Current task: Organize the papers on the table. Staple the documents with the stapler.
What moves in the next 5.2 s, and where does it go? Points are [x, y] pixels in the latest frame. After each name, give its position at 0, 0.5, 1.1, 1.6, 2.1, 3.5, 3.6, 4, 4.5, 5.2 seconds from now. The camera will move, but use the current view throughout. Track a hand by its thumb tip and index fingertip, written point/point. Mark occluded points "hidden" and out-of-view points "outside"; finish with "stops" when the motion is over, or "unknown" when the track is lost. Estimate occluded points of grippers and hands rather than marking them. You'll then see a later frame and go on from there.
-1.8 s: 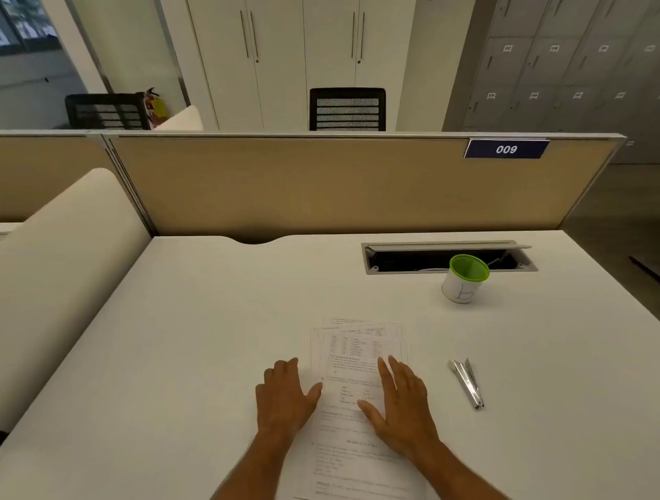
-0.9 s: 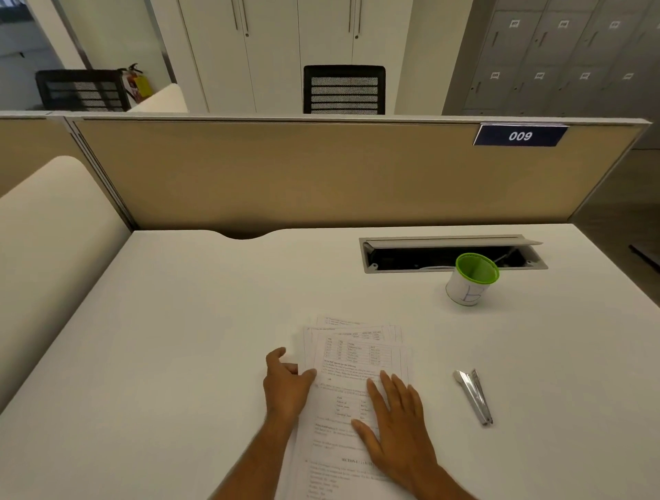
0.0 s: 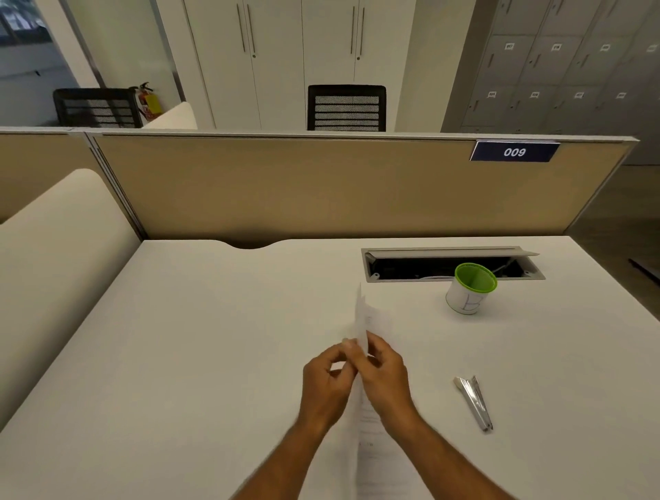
stack of printed papers: [369, 412] [389, 377] [409, 368] [413, 398] [356, 436] [423, 438] [424, 438] [425, 438] [423, 434] [422, 431]
silver metal stapler: [475, 402] [475, 402] [475, 402] [475, 402] [475, 402] [389, 398] [387, 403] [378, 403] [370, 402] [373, 402]
left hand: [355, 350]/[364, 344] [377, 356]/[375, 333] [374, 313]/[338, 251] [351, 319]/[347, 306] [305, 393]/[297, 376] [357, 424]/[330, 368] [358, 425]/[343, 370] [366, 434]/[347, 384] stops
right hand: [348, 342]/[349, 334] [393, 331]/[382, 319] [409, 311]/[393, 300] [406, 312]/[394, 300] [458, 382]/[482, 376] [377, 407]/[382, 394] [378, 408]/[383, 401] [370, 401]/[370, 391] [362, 397]/[365, 390] [364, 401]/[367, 398]

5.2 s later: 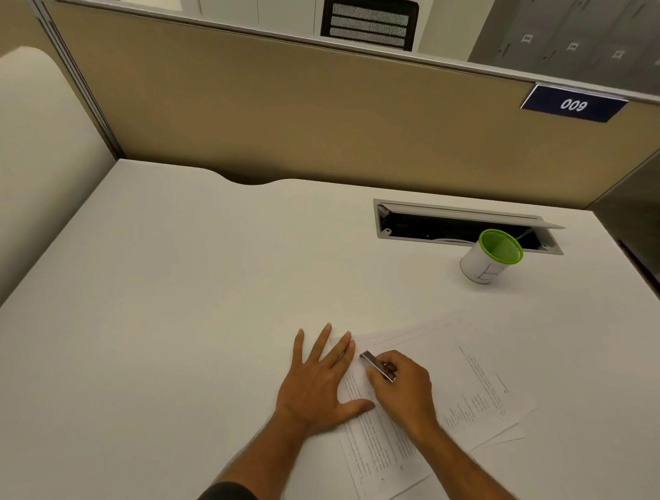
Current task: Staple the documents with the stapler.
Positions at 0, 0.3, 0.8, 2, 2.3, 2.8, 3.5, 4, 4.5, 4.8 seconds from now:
stack of printed papers: [431, 402] [430, 402] [427, 400] [420, 384] [422, 383] [421, 381] [420, 380] [422, 375] [418, 374] [417, 371]
silver metal stapler: [381, 368] [376, 368] [372, 366] [383, 381] stops
left hand: [373, 402]/[353, 342] [373, 402]/[353, 342] [372, 401]/[354, 345] [363, 395]/[361, 352] [365, 396]/[362, 351] [367, 396]/[363, 353] [367, 397]/[362, 352] [367, 397]/[362, 352] [368, 398]/[357, 346] [371, 402]/[357, 353]
right hand: [370, 366]/[373, 362] [367, 364]/[370, 355] [364, 363]/[368, 356] [372, 383]/[368, 371] [373, 388]/[368, 373] [368, 383]/[374, 394] [370, 389]/[370, 377] [366, 383]/[367, 380] [374, 386]/[379, 377] [370, 387]/[377, 381]

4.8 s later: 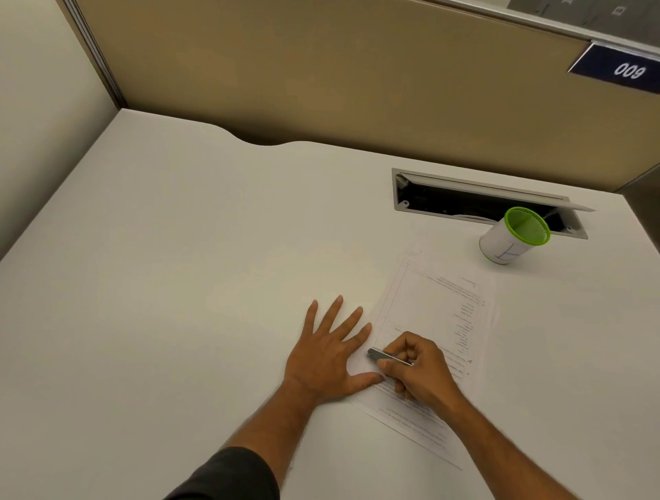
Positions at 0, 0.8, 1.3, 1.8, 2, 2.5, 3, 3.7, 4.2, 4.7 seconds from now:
stack of printed papers: [430, 348] [429, 348] [429, 347] [428, 346] [429, 346] [429, 345] [428, 346] [427, 345] [427, 366] [336, 403]
silver metal stapler: [391, 359] [388, 360] [384, 365] [385, 359] [390, 364] [392, 360] [387, 362] [391, 362] [412, 372] [396, 399]
left hand: [381, 377]/[368, 327] [382, 376]/[367, 327] [379, 376]/[367, 326] [381, 377]/[366, 325] [380, 378]/[367, 325] [381, 377]/[366, 325] [381, 376]/[366, 325] [380, 377]/[367, 325] [373, 367]/[368, 317] [365, 311]/[349, 291]
right hand: [381, 361]/[388, 356] [378, 362]/[383, 358] [374, 368]/[380, 366] [377, 357]/[385, 359] [378, 354]/[386, 357] [382, 363]/[390, 360] [374, 363]/[384, 359] [379, 354]/[386, 355] [409, 374]/[411, 357] [384, 412]/[379, 381]

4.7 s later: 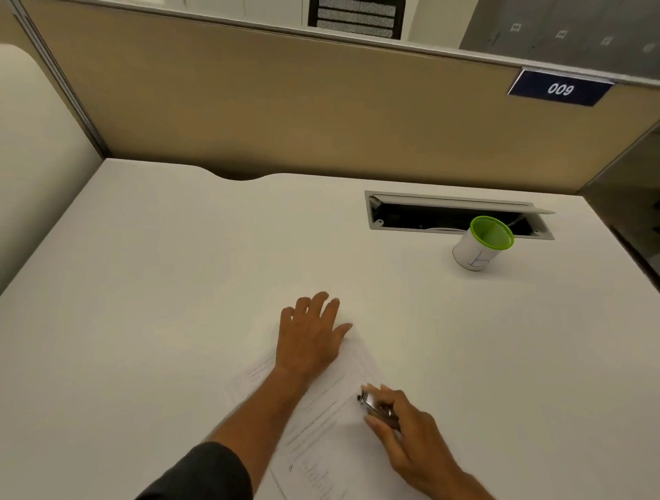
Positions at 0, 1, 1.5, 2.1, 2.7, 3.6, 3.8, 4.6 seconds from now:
stack of printed papers: [325, 423] [281, 375] [282, 382] stops
silver metal stapler: [379, 410] [392, 383] [387, 390] [382, 389] [379, 391] [383, 389] [384, 390] [379, 394]
left hand: [346, 327]/[331, 310] [364, 391]/[364, 341] [366, 394]/[373, 351] stops
right hand: [368, 424]/[362, 394] [379, 389]/[379, 382] [378, 399]/[378, 383] [376, 399]/[377, 386] [372, 394]/[379, 395] [378, 390]/[387, 392] [374, 397]/[384, 393] [373, 387]/[383, 388]

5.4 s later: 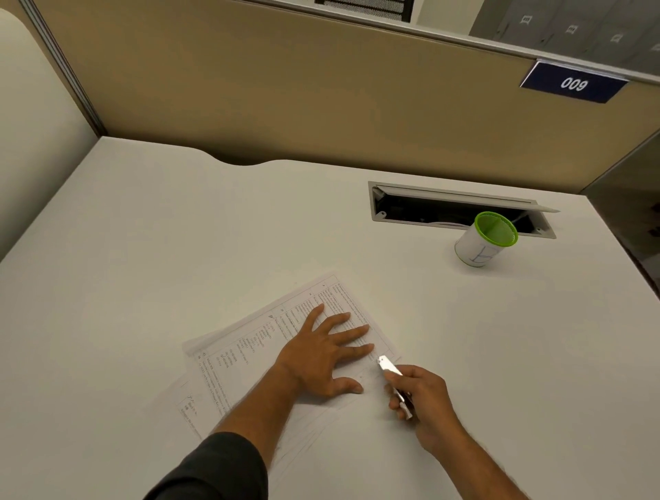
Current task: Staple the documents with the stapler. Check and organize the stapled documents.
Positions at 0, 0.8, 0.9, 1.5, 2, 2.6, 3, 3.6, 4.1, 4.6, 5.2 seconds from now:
stack of printed papers: [278, 371] [282, 362] [281, 361] [278, 365] [277, 355] [356, 374] [368, 378] [363, 375] [362, 354] [335, 368] [366, 311]
silver metal stapler: [396, 386] [449, 348] [449, 348] [453, 355] stops
left hand: [363, 386]/[372, 341] [364, 398]/[346, 368] [362, 408]/[350, 360] [331, 401]/[349, 356] [331, 353]/[337, 336] [379, 308]/[384, 280] [401, 282]/[408, 273] [416, 274]/[415, 278] [411, 283]/[419, 288] [407, 268]/[402, 278] [383, 231]/[387, 238]
right hand: [385, 374]/[385, 377] [443, 353]/[445, 349] [441, 352]/[445, 347] [422, 365]/[434, 348] [393, 373]/[393, 371] [391, 318]/[401, 293] [420, 302]/[420, 270] [418, 287]/[420, 271] [414, 297]/[427, 290] [412, 274]/[420, 269] [504, 214]/[513, 214]

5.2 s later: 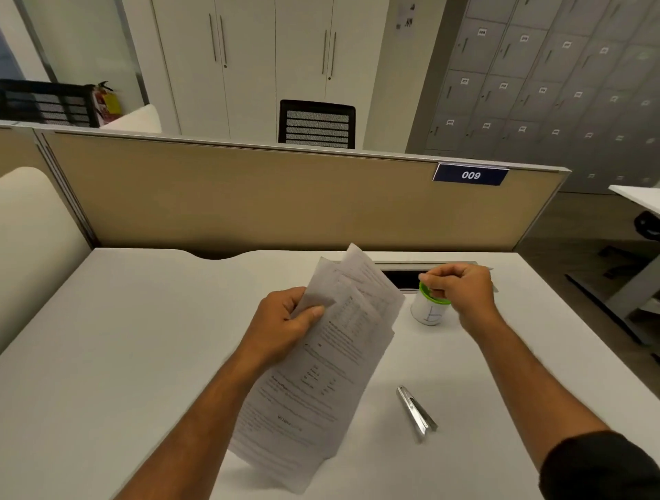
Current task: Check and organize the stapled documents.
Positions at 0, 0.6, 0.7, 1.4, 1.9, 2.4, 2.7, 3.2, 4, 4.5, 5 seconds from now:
stack of printed papers: [315, 371] [334, 323] [333, 324] [324, 329] [320, 333] [316, 352] [316, 351] [314, 347] [321, 376] [315, 379] [317, 388]
silver metal stapler: [417, 412] [417, 412] [417, 412] [417, 412] [417, 412] [417, 412] [417, 412] [417, 412] [417, 412] [417, 412] [432, 399]
left hand: [322, 303]/[327, 308] [314, 284]/[322, 275] [315, 284]/[324, 275] [278, 308]/[278, 290] [280, 323]/[259, 306] [280, 330]/[254, 308] [266, 330]/[268, 323] [266, 339]/[271, 330] [269, 306]/[277, 319] [272, 309]/[279, 318] [273, 315]/[283, 326]
right hand: [420, 279]/[427, 278] [455, 277]/[448, 282] [453, 278]/[445, 278] [366, 325]/[372, 307] [354, 338]/[367, 316] [345, 351]/[366, 323] [354, 347]/[354, 341] [343, 361]/[350, 349] [349, 384]/[355, 366] [403, 435]/[428, 405] [420, 404]/[433, 395]

